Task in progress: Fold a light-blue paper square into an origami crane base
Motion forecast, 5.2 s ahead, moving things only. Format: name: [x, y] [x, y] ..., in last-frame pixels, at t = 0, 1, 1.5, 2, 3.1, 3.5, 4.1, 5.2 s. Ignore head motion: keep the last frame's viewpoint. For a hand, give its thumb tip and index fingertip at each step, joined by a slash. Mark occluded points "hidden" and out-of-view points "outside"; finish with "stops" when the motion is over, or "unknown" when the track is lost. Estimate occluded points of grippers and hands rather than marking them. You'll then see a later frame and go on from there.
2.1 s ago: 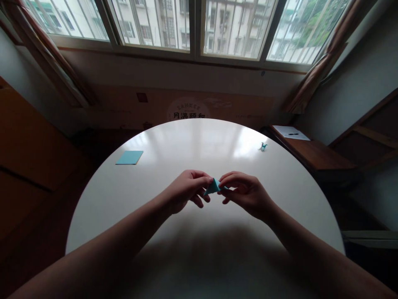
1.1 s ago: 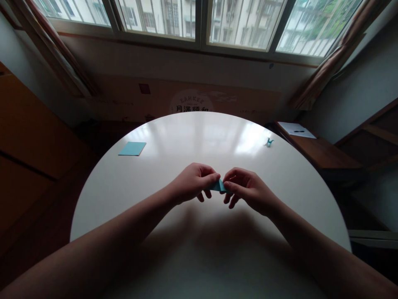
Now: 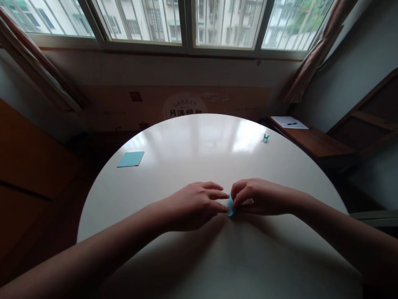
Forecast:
light-blue folded origami paper: [230, 205] [229, 202] [229, 203] [230, 203] [228, 200] [231, 197] [231, 197] [230, 202]
left hand: [219, 213]/[232, 216] [218, 210]/[230, 209] [217, 210]/[228, 208] [218, 212]/[229, 208] [224, 217]/[231, 207] [224, 224]/[233, 210] [225, 226]/[233, 210] [222, 212]/[230, 208]
right hand: [237, 216]/[232, 215] [235, 202]/[239, 204] [235, 203]/[236, 203] [235, 201]/[237, 202] [235, 201]/[239, 201] [243, 208]/[236, 211] [243, 214]/[236, 212] [242, 211]/[232, 205]

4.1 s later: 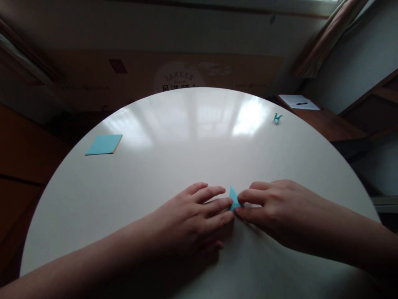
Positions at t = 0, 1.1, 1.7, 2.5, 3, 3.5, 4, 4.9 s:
light-blue folded origami paper: [234, 199] [233, 208] [235, 198] [242, 196] [240, 201] [242, 199] [239, 195] [239, 196]
left hand: [226, 243]/[236, 218] [222, 226]/[232, 219] [229, 203]/[229, 207] [243, 193]/[236, 199] [236, 196]/[234, 199] [234, 195]/[236, 197] [236, 189]/[237, 192] [232, 191]/[239, 195]
right hand: [249, 221]/[239, 219] [248, 218]/[235, 211] [246, 198]/[235, 197] [246, 201]/[248, 199] [246, 206]/[238, 195] [242, 204]/[239, 196] [243, 197]/[239, 197] [241, 198]/[239, 197]

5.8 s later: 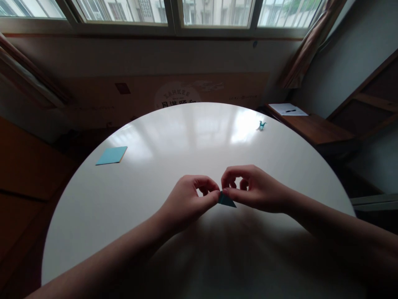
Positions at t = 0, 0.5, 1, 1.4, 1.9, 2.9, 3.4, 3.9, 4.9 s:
light-blue folded origami paper: [225, 199] [226, 204] [224, 205] [225, 204] [229, 188] [229, 211] [227, 209] [222, 197] [218, 179]
left hand: [221, 194]/[222, 200] [220, 199]/[221, 200] [216, 204]/[219, 204] [214, 205]/[216, 206] [211, 183]/[207, 182] [224, 205]/[219, 209] [222, 203]/[216, 208] [217, 192]/[210, 201] [213, 183]/[207, 187]
right hand: [224, 195]/[224, 194] [224, 201]/[226, 201] [225, 204]/[224, 203] [226, 204]/[226, 203] [230, 183]/[232, 184] [229, 208]/[228, 207] [226, 207]/[229, 204] [232, 184]/[229, 184] [218, 183]/[220, 185]

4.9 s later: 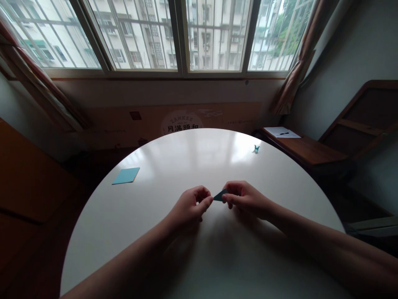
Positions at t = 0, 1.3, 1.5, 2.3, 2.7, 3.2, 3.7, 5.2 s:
light-blue folded origami paper: [220, 196] [212, 186] [212, 187] [217, 176] [215, 184] [215, 186] [215, 186] [214, 182]
left hand: [216, 199]/[211, 203] [205, 183]/[203, 192] [205, 183]/[204, 193] [209, 170]/[209, 186] [216, 178]/[212, 185] [216, 179]/[211, 185] [215, 179]/[210, 184] [213, 182]/[212, 181]
right hand: [220, 199]/[222, 201] [220, 201]/[213, 175] [219, 196]/[215, 173] [219, 174]/[213, 180] [220, 181]/[215, 169] [218, 181]/[215, 181] [218, 180]/[218, 185] [218, 179]/[218, 180]

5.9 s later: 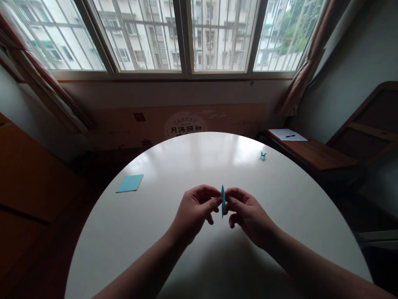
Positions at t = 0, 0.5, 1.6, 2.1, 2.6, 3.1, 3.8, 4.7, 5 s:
left hand: [226, 198]/[222, 198] [221, 198]/[214, 192] [219, 202]/[223, 200] [216, 199]/[222, 198] [223, 199]/[229, 195] [233, 201]/[238, 200] [226, 196]/[224, 190] [229, 199]/[229, 196] [226, 195]/[223, 197]
right hand: [225, 197]/[223, 198] [226, 196]/[225, 195] [227, 198]/[222, 198] [232, 195]/[228, 194] [237, 195]/[233, 186] [230, 210]/[228, 199] [232, 203]/[232, 197] [227, 211]/[225, 199] [228, 205]/[225, 198]

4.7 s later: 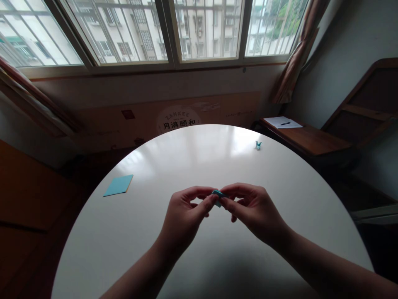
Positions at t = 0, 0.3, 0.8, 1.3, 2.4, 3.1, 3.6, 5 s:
light-blue folded origami paper: [218, 197] [215, 196] [216, 199] [217, 201] [225, 201] [227, 202] [223, 191] [220, 203]
left hand: [220, 195]/[221, 192] [217, 192]/[215, 193] [217, 191]/[216, 192] [219, 193]/[217, 194] [220, 195]/[221, 198] [221, 201]/[220, 207] [215, 194]/[216, 199] [218, 199]/[217, 200]
right hand: [219, 208]/[217, 196] [220, 202]/[217, 195] [220, 200]/[218, 197] [221, 199]/[218, 196] [222, 193]/[223, 197] [224, 192]/[226, 197] [221, 192]/[220, 198] [224, 201]/[222, 201]

